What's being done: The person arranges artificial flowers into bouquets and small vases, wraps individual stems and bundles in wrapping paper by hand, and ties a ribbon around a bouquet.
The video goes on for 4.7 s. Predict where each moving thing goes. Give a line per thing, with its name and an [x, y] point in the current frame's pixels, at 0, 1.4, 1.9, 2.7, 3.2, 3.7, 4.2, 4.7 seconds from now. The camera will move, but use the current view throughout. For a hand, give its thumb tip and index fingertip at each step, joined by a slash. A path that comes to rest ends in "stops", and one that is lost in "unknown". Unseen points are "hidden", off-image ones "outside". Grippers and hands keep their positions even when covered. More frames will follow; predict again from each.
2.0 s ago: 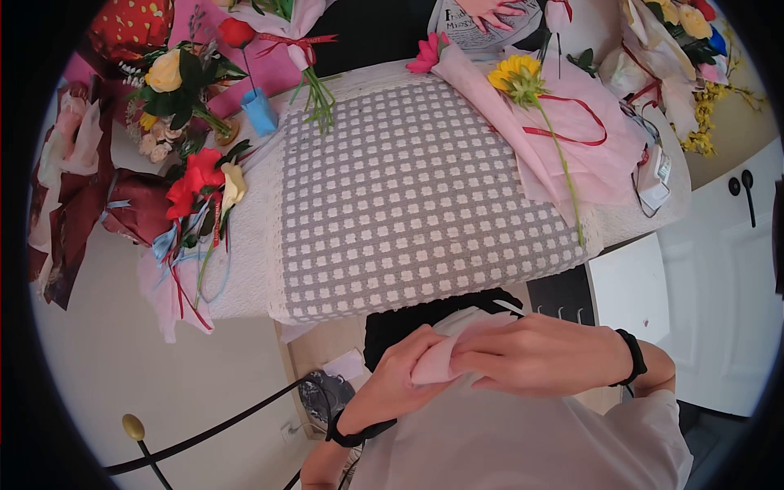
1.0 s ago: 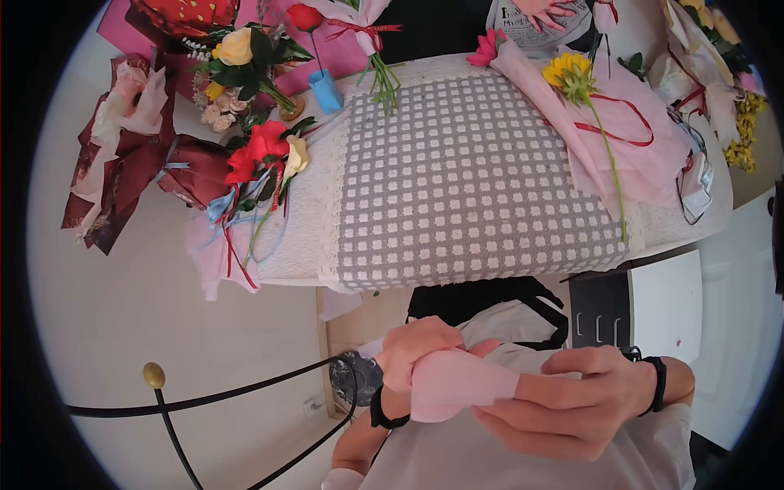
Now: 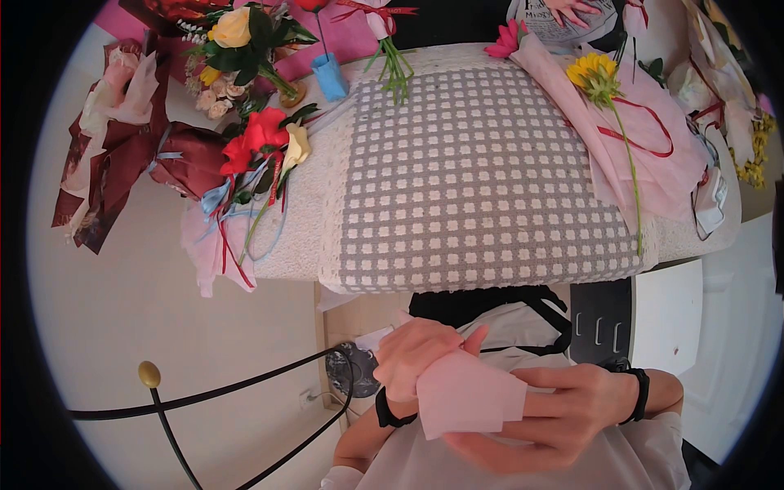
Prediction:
pink wrapping paper cone: [461, 392] [454, 376] [455, 374] [465, 337] [473, 347] [461, 350] [418, 376] [426, 387]
left hand: [485, 330]/[453, 333] [489, 346]/[460, 336] [455, 318]/[424, 324] [475, 344]/[457, 314] [471, 332]/[460, 319] [445, 305]/[430, 310] [420, 307]/[405, 314] [423, 309]/[405, 324]
right hand: [489, 430]/[466, 435] [503, 404]/[494, 408] [490, 400]/[493, 391] [514, 373]/[487, 343] [500, 379]/[498, 349] [496, 382]/[487, 356] [467, 399]/[446, 385] [470, 402]/[453, 388]

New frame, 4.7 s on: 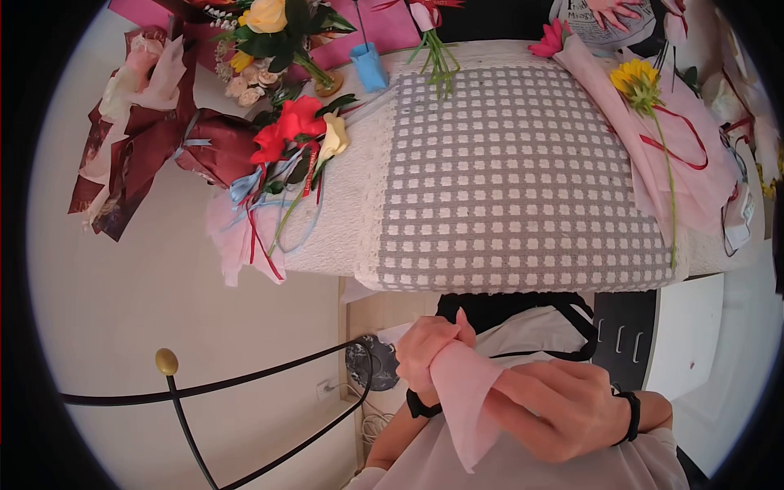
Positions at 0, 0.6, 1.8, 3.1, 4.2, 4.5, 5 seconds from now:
pink wrapping paper cone: [463, 392] [470, 388] [488, 380] [495, 364] [497, 372] [505, 376] [527, 338]
left hand: [462, 312]/[445, 327] [467, 312]/[454, 320] [489, 314]/[485, 313] [527, 331]/[510, 323] [538, 343]/[517, 336] [536, 336]/[514, 337] [538, 344]/[532, 317]
right hand: [507, 409]/[495, 395] [509, 405]/[504, 391] [524, 404]/[512, 390] [536, 381]/[524, 368] [666, 151]/[661, 128] [751, 146]/[743, 128] [687, 319]/[699, 293]

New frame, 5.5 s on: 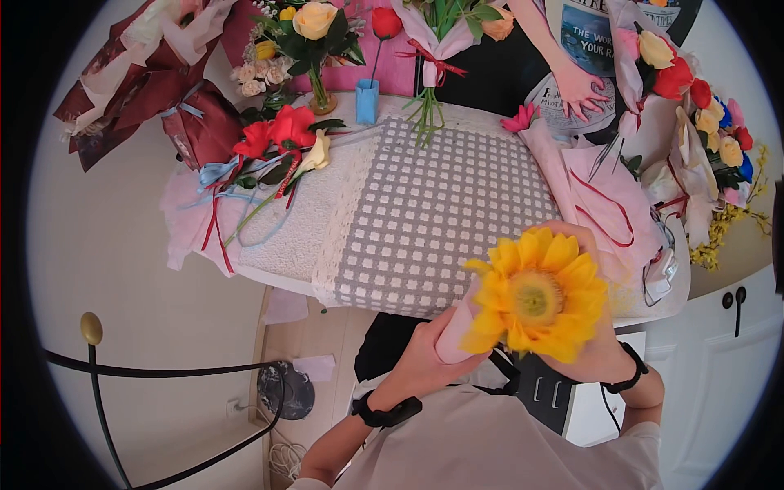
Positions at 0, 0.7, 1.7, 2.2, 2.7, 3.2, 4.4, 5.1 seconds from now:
pink wrapping paper cone: [454, 337] [440, 359] hidden hidden hidden [445, 371] [527, 309] [516, 259]
yellow artificial sunflower: [535, 296] [479, 326] [469, 333] [466, 334] [473, 333] [479, 341] [573, 211] [577, 172]
left hand: [485, 351]/[483, 318] [496, 358]/[490, 303] [482, 367]/[478, 314] [482, 365]/[472, 303] [485, 376]/[479, 294] [492, 380]/[491, 313] [581, 339]/[585, 269] [570, 293]/[566, 243]
right hand: [507, 332]/[521, 257] [502, 360]/[485, 326] [482, 368]/[473, 317] [490, 365]/[470, 346] [507, 360]/[483, 346] [511, 371]/[490, 366] [664, 331]/[709, 181] [613, 218]/[618, 188]

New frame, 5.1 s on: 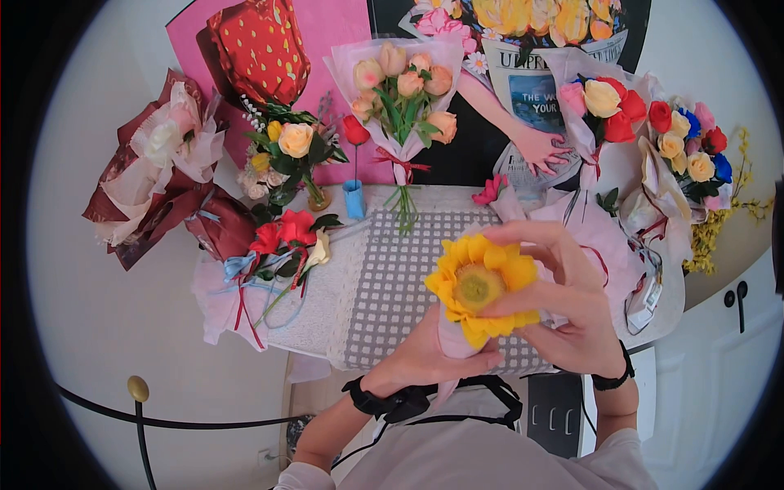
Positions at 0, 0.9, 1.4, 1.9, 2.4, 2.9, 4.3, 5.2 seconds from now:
pink wrapping paper cone: [454, 342] [439, 347] [425, 367] [414, 359] [462, 276] [496, 135] [488, 146] [481, 143]
yellow artificial sunflower: [480, 288] [431, 295] [412, 307] [409, 301] [520, 219] [513, 70] [495, 81] [490, 80]
left hand: [497, 362]/[497, 324] [481, 371]/[481, 338] [461, 390]/[475, 359] [463, 380]/[470, 325] [515, 310]/[517, 215] [534, 126]/[526, 106] [513, 163]/[501, 166] [502, 159]/[491, 154]
right hand: [506, 319]/[490, 311] [496, 328]/[470, 307] [496, 322]/[486, 303] [491, 333]/[465, 327] [528, 279]/[570, 189] [473, 231]/[478, 214] [468, 234]/[470, 228] [469, 231]/[473, 215]

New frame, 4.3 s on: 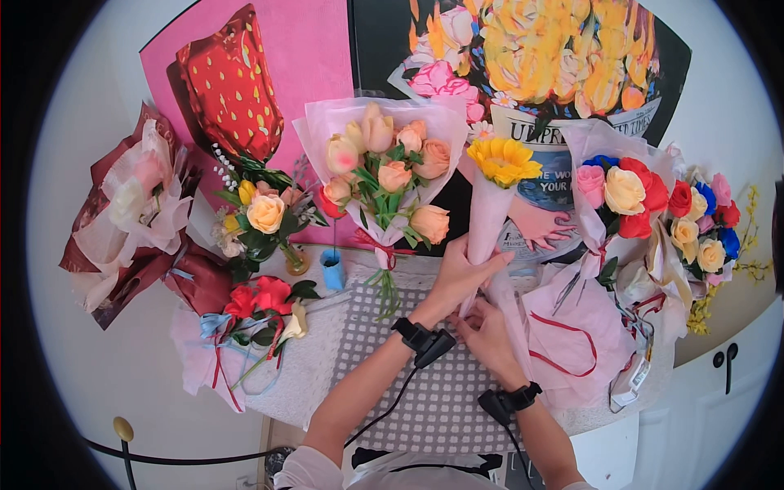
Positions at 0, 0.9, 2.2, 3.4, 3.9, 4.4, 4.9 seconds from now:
pink wrapping paper cone: [484, 230] [476, 224] [469, 224] [457, 302] stops
magenta flower wrapped in pink paper: [506, 306] [506, 306] [506, 306] [505, 310] [545, 305] [412, 382] [384, 414]
left hand: [510, 255]/[497, 256] [498, 249]/[486, 240] [492, 251]/[473, 231] [404, 408]/[405, 398] [404, 415]/[405, 406] [443, 455]/[435, 398] [414, 449]/[400, 427]
right hand: [453, 320]/[456, 313] [454, 316]/[460, 298] [451, 320]/[463, 293] [509, 373]/[531, 342] [533, 374]/[542, 356] [420, 464]/[445, 439] [423, 477]/[432, 457]

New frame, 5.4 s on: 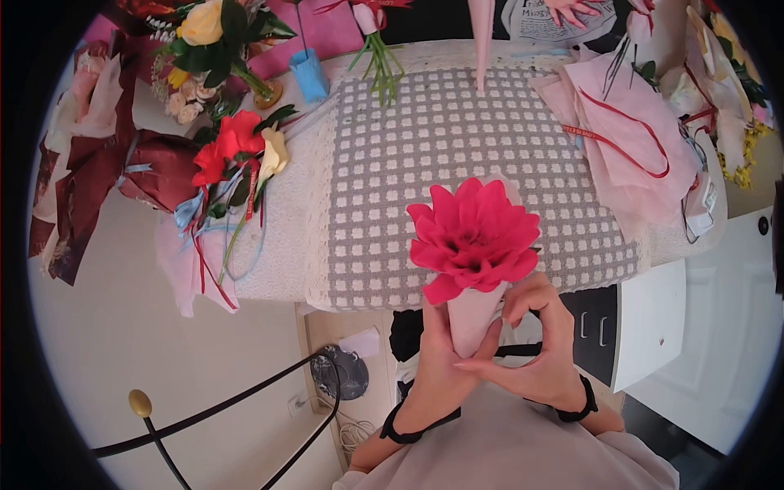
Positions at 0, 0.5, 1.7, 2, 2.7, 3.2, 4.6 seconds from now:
magenta flower wrapped in pink paper: [473, 299] [468, 306] [470, 301] [475, 289] [477, 292] [482, 286] [404, 260]
left hand: [498, 329]/[458, 279] [492, 333]/[436, 288] [494, 330]/[436, 284] [493, 336]/[452, 279] [500, 339]/[478, 295] [510, 341]/[489, 293] [467, 306]/[441, 269]
right hand: [463, 360]/[506, 314] [464, 343]/[496, 336] [484, 336]/[500, 325] [493, 333]/[507, 322] [510, 330]/[516, 323] [531, 320]/[537, 312] [716, 254]/[720, 253]

